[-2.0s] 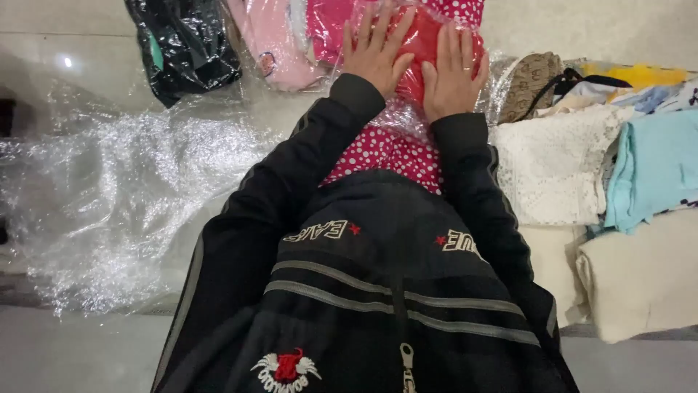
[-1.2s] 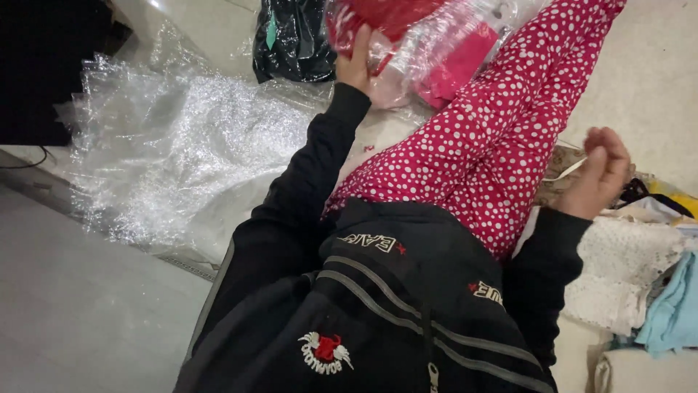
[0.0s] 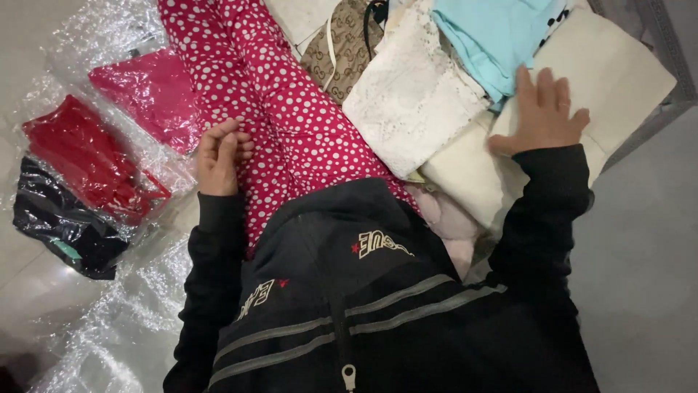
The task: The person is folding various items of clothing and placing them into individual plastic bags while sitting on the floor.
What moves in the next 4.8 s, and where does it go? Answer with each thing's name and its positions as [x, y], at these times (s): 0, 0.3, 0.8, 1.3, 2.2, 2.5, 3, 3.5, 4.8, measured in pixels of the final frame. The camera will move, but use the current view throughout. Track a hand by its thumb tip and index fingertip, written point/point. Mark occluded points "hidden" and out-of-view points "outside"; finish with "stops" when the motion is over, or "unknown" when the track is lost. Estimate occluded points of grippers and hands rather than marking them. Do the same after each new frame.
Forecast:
cream elastic-waist garment: [600, 87] [597, 72] [544, 55] [257, 112] [248, 133] [250, 129] [257, 131] [251, 120] [246, 81]
left hand: [229, 138]/[233, 125] [223, 140]/[227, 128] [291, 139]/[303, 120] [195, 150]/[206, 132] [141, 202]/[145, 191] [117, 199]/[145, 182] [141, 190]/[164, 185] [139, 173]/[101, 152] [190, 191]/[165, 179]
right hand: [492, 147]/[525, 70] [577, 114]/[579, 78] [626, 105]/[626, 78] [246, 199]/[226, 123] [260, 131]/[233, 96] [204, 175]/[144, 159] [189, 238]/[155, 213] [218, 182]/[188, 160] [258, 173]/[232, 165]

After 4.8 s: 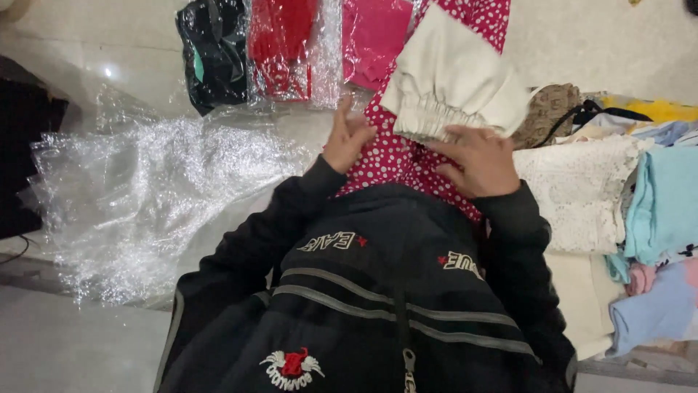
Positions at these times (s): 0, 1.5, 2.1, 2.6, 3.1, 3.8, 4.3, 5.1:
clear plastic bag: hidden [226, 193] [257, 171] [356, 92] [416, 63] [408, 61] [405, 43] [345, 48]
left hand: [375, 125]/[358, 99] [212, 203]/[208, 201] [200, 172]/[205, 175] [353, 105]/[326, 54] [431, 120]/[429, 73] [401, 87]/[390, 53] [405, 101]/[394, 45] [308, 117]/[313, 90]
right hand: [446, 158]/[435, 136] [436, 130]/[447, 105] [343, 180]/[327, 137] [408, 106]/[401, 76] [472, 89]/[462, 60] [438, 78]/[422, 54] [440, 74]/[411, 43] [426, 2]/outside

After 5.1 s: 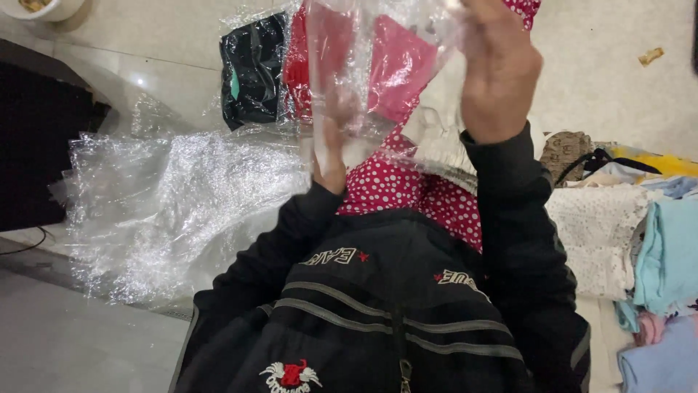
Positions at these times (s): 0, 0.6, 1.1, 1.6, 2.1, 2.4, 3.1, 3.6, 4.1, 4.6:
cream elastic-waist garment: [453, 126] [453, 126] [469, 114] [603, 122] [481, 161] [461, 156] [483, 122] [515, 114] [507, 71] [486, 68]
clear plastic bag: [382, 71] [376, 75] [362, 94] [407, 90] [422, 67] [415, 62] [493, 98] [514, 108] [513, 107] [497, 107]
left hand: [335, 129]/[341, 105] [356, 111]/[362, 79] [337, 84]/[348, 59] [384, 80]/[394, 49] [437, 77]/[441, 52] [462, 87]/[466, 62] [488, 170]/[507, 149] [428, 136]/[438, 124] [455, 202]/[466, 200] [432, 124]/[440, 155]
right hand: [467, 39]/outside [373, 125]/[367, 105] [454, 152]/[451, 119] [607, 143]/[660, 147] [527, 154]/[519, 147] [495, 150]/[488, 135] [521, 133]/[519, 128] [542, 127]/[528, 118] [538, 92]/[513, 77] [502, 89]/[491, 82]

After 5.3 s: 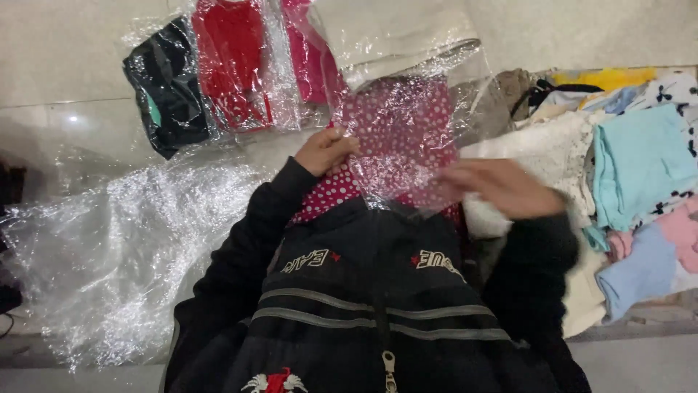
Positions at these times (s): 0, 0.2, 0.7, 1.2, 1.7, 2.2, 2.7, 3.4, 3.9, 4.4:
cream elastic-waist garment: [404, 38] [402, 40] [384, 25] [399, 26] [366, 95] [374, 85] [375, 89] [337, 117] [87, 134] [179, 80]
clear plastic bag: [409, 98] [406, 100] [389, 86] [400, 28] [368, 100] [375, 87] [376, 91] [343, 120] [81, 138] [185, 76]
left hand: [353, 144]/[354, 151] [341, 138]/[340, 148] [323, 90]/[325, 97] [296, 49]/[297, 46] [313, 102]/[300, 67] [376, 101]/[376, 64] [370, 93]/[356, 63] [312, 124]/[317, 117] [161, 134]/[172, 141] [223, 138]/[225, 136]
right hand: [461, 167]/[445, 163] [521, 78]/[529, 61] [477, 69]/[477, 73] [519, 53]/[526, 53] [437, 89]/[431, 62] [386, 88]/[394, 57] [394, 93]/[411, 65] [402, 122]/[429, 85] [342, 124]/[341, 105] [434, 126]/[443, 98]

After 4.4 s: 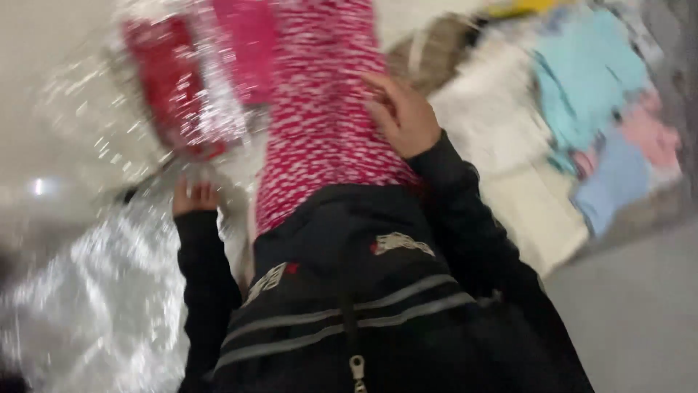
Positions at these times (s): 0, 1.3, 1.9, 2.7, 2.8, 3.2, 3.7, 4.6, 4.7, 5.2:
light turquoise garment: [589, 76] [333, 107] [357, 92] [325, 95] [326, 95] [334, 98] [337, 102] [350, 96] stops
left hand: [183, 182]/[184, 179] [293, 102]/[317, 92] [327, 134]/[318, 98] [280, 115]/[301, 114] [283, 115]/[303, 113] [281, 115]/[299, 106] [246, 132]/[259, 129] [309, 119]/[294, 79] [267, 134]/[249, 104] [200, 257]/[178, 270]
right hand: [367, 110]/[365, 79] [421, 117]/[423, 83] [353, 102]/[340, 86] [305, 133]/[285, 108] [308, 130]/[282, 105] [344, 94]/[338, 85] [402, 102]/[408, 59] [398, 68]/[387, 65] [401, 79]/[406, 53] [362, 112]/[350, 97]

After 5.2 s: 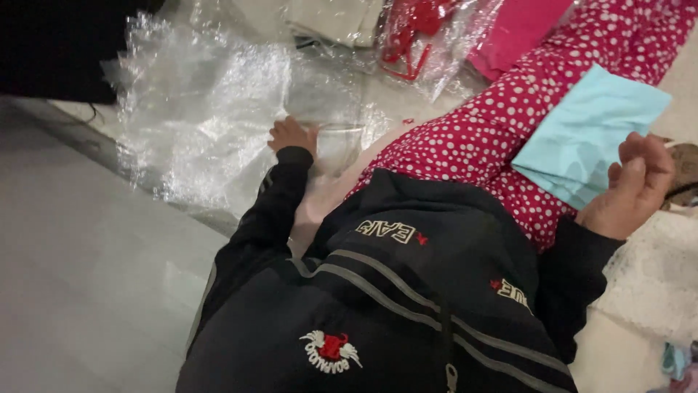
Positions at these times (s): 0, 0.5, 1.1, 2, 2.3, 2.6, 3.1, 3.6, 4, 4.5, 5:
light turquoise garment: [589, 133] [589, 133] [589, 133] [589, 133] [633, 119] outside [626, 158] [619, 51] [630, 40] [621, 37] outside
clear plastic bag: hidden [293, 127] [500, 87] [574, 78] [576, 87] [579, 78] [662, 111] [622, 111] [589, 101] [582, 91] outside
left hand: [312, 129]/[287, 121] [260, 124]/[264, 121] [503, 29]/[510, 27] [563, 52]/[587, 42] [562, 85]/[608, 54] [582, 90]/[620, 73] [643, 168]/[679, 156] [615, 228]/[659, 229] [543, 113]/[514, 50] [499, 72]/[492, 93] outside/[564, 4]
right hand: [633, 165]/[644, 144] [612, 160]/[616, 143] [500, 181]/[526, 115] [538, 182]/[613, 122] [628, 140]/[654, 117] outside [631, 158]/[631, 154] [651, 69]/[623, 59] [593, 268]/[568, 246] outside/[693, 102] outside

